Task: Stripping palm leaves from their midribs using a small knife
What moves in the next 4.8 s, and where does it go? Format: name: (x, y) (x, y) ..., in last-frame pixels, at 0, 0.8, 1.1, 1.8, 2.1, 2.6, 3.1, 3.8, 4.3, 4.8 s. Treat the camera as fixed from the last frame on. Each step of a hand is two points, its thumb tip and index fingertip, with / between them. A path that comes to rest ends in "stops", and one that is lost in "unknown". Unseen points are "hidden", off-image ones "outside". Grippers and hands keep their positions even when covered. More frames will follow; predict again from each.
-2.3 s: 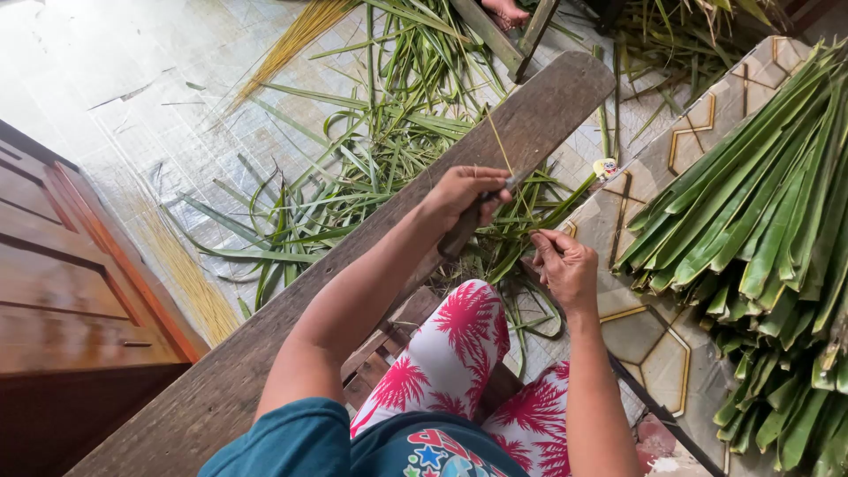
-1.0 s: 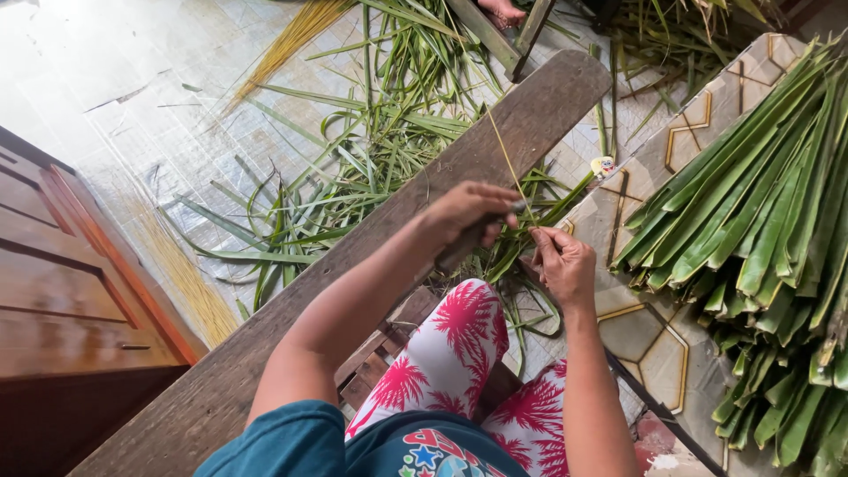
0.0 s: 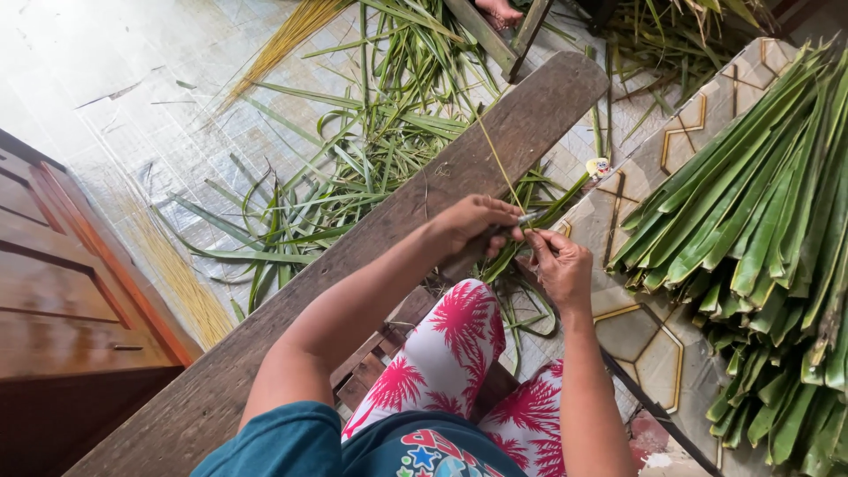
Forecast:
small knife with dark wooden handle: (488, 236) (474, 230) (428, 188) (491, 247) (492, 250) (475, 230) (410, 165) (467, 214) (446, 192) (396, 164)
thin yellow-green palm midrib: (505, 178) (505, 182) (498, 197) (504, 182) (507, 181) (505, 182) (492, 189) (500, 186) (500, 189) (492, 193)
left hand: (513, 220)/(522, 212) (506, 204)/(510, 198) (449, 150)/(453, 144) (520, 223)/(524, 218) (522, 226)/(526, 222) (505, 200)/(509, 192) (416, 118)/(417, 108) (486, 188)/(491, 178) (468, 163)/(474, 153) (401, 124)/(402, 112)

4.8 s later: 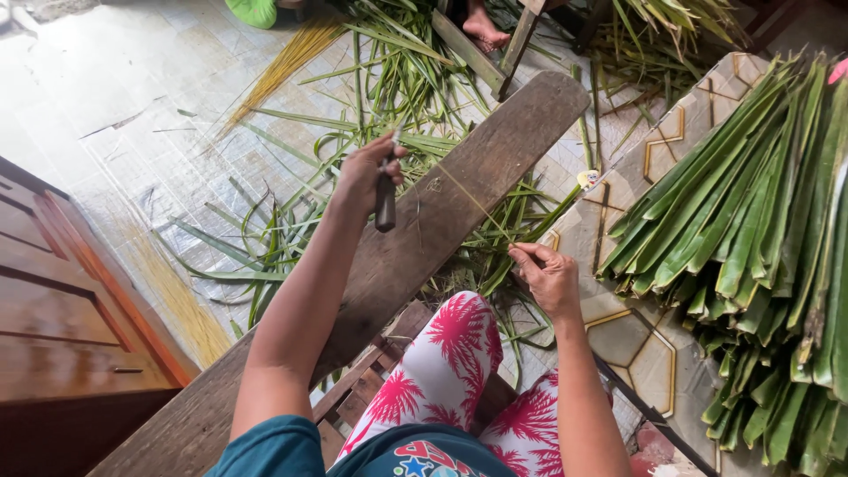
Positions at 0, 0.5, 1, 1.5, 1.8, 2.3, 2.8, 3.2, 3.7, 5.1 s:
small knife with dark wooden handle: (387, 183) (478, 267) (474, 262) (418, 210) (382, 178) (471, 263) (476, 263) (455, 234) (379, 183) (451, 226)
left hand: (389, 145)/(391, 134) (507, 242)/(510, 236) (502, 236)/(506, 232) (435, 172)/(438, 167) (380, 141)/(381, 133) (496, 239)/(505, 230) (502, 241)/(512, 234) (478, 205)/(487, 195) (381, 142)/(382, 128) (470, 196)/(476, 189)

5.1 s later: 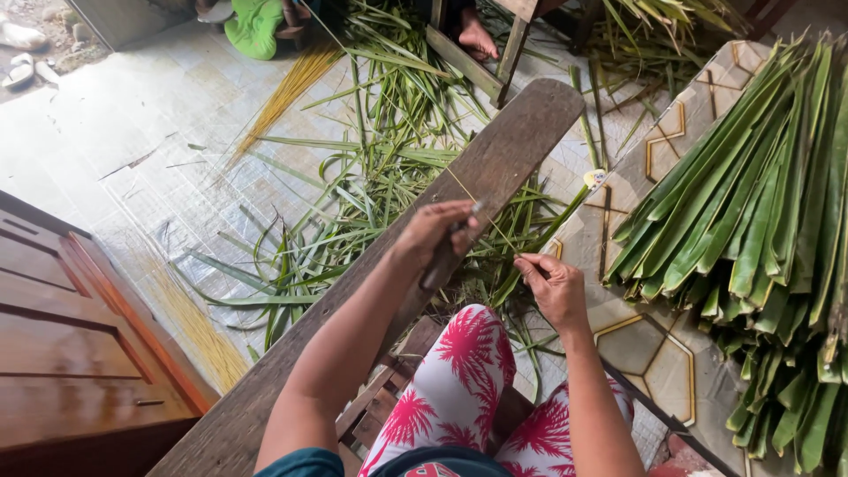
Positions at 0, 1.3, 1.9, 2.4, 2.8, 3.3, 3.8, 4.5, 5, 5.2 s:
small knife with dark wooden handle: (449, 244) (479, 274) (469, 265) (426, 226) (391, 203) (424, 228) (485, 282) (486, 274) (412, 213) (432, 238)
thin yellow-green palm midrib: (486, 217) (493, 212) (491, 209) (486, 223) (478, 224) (498, 203) (496, 210) (497, 211) (486, 223) (494, 212)
left hand: (465, 213)/(471, 205) (505, 252)/(513, 246) (497, 242)/(506, 234) (437, 191)/(443, 180) (394, 160)/(398, 149) (435, 176)/(439, 173) (508, 258)/(517, 246) (510, 250)/(517, 241) (412, 177)/(416, 163) (445, 196)/(451, 179)
right hand: (514, 259)/(516, 257) (521, 256)/(518, 261) (520, 256)/(517, 260) (517, 259)/(514, 261) (514, 263)/(512, 263) (527, 254)/(518, 253) (526, 254)/(519, 269) (530, 254)/(522, 274) (527, 263)/(519, 275) (527, 259)/(520, 265)

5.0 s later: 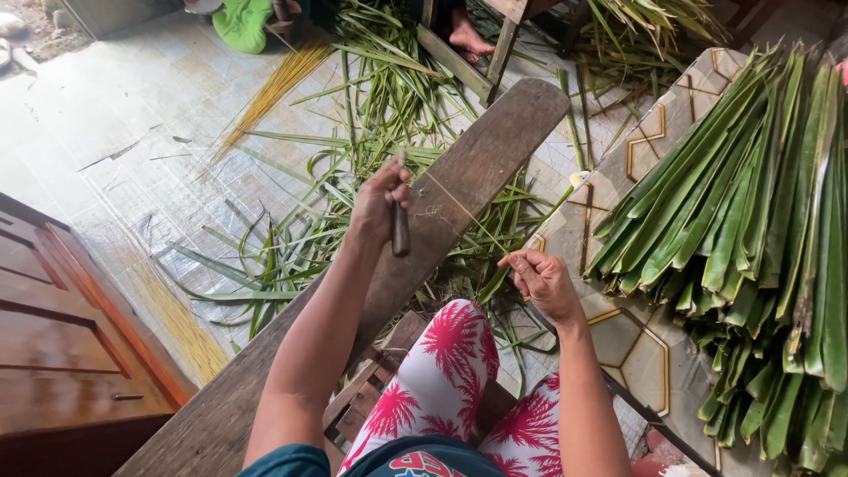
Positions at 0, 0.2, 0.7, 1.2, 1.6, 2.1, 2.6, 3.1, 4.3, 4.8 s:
small knife with dark wooden handle: (399, 207) (419, 231) (471, 275) (441, 245) (397, 210) (461, 274) (465, 272) (424, 219) (428, 233) (400, 217)
thin yellow-green palm midrib: (472, 217) (480, 206) (481, 205) (474, 207) (468, 219) (476, 209) (479, 208) (476, 216) (472, 217) (486, 201)
left hand: (399, 171)/(404, 157) (432, 190)/(438, 174) (499, 250)/(506, 243) (466, 213)/(472, 205) (403, 167)/(409, 158) (490, 249)/(500, 239) (495, 250)/(504, 243) (430, 183)/(436, 174) (441, 199)/(445, 193) (415, 168)/(423, 168)
right hand: (511, 257)/(503, 269) (511, 253)/(504, 259) (507, 253)/(502, 260) (505, 258)/(501, 258) (503, 262)/(500, 259) (505, 255)/(505, 253) (508, 253)/(507, 262) (503, 258)/(504, 255) (500, 257)/(504, 252) (513, 251)/(516, 244)

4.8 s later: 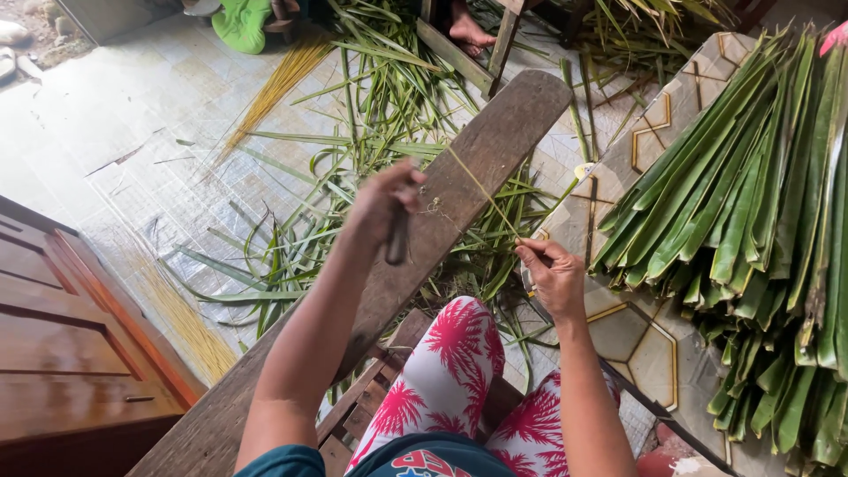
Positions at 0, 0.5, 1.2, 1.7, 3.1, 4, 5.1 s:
small knife with dark wooden handle: (400, 216) (475, 273) (351, 177) (452, 243) (393, 202) (476, 271) (455, 250)
thin yellow-green palm midrib: (488, 197) (478, 205) (476, 207) (480, 203) hidden (572, 339) (501, 272)
left hand: (414, 167)/(422, 166) (498, 242)/(503, 233) (342, 141)/(341, 130) (478, 208)/(480, 202) (401, 162)/(413, 171) (504, 249)/(511, 253) (480, 220)/(483, 228)
right hand: (515, 247)/(519, 240) (509, 250)/(515, 245) (511, 248)/(514, 244) (508, 250)/(511, 247) outside (523, 271)/(530, 271) (514, 304)/(505, 297)

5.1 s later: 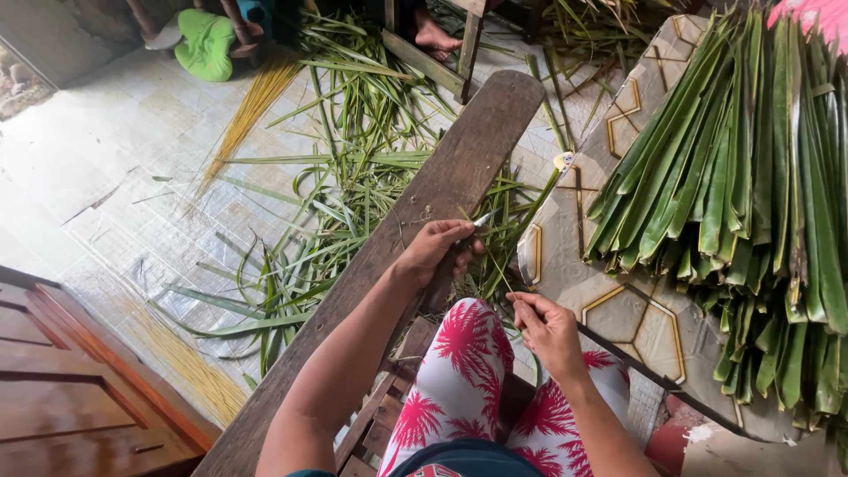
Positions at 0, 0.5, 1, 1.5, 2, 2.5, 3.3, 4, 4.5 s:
small knife with dark wooden handle: (453, 257) (449, 262) (367, 159) (413, 221) (351, 133) (382, 176) (415, 221) (445, 233) (431, 232)
thin yellow-green palm midrib: (501, 273) (536, 235) (537, 228) (536, 234) (537, 229) (538, 232) (526, 229) (479, 217) (474, 225)
left hand: (473, 225)/(477, 232) (470, 236)/(481, 233) (355, 141)/(357, 136) (439, 224)/(441, 208) (360, 107)/(348, 102) (386, 141)/(380, 139) (430, 185)/(438, 184) (462, 205)/(464, 197) (447, 205)/(451, 199)
right hand: (517, 303)/(508, 297) (534, 225)/(527, 220) (538, 230)/(530, 225) (534, 229)/(527, 223) (536, 229)/(530, 224) (536, 231)/(528, 225) (526, 232)/(518, 229) (489, 231)/(480, 229) (485, 238)/(477, 237)

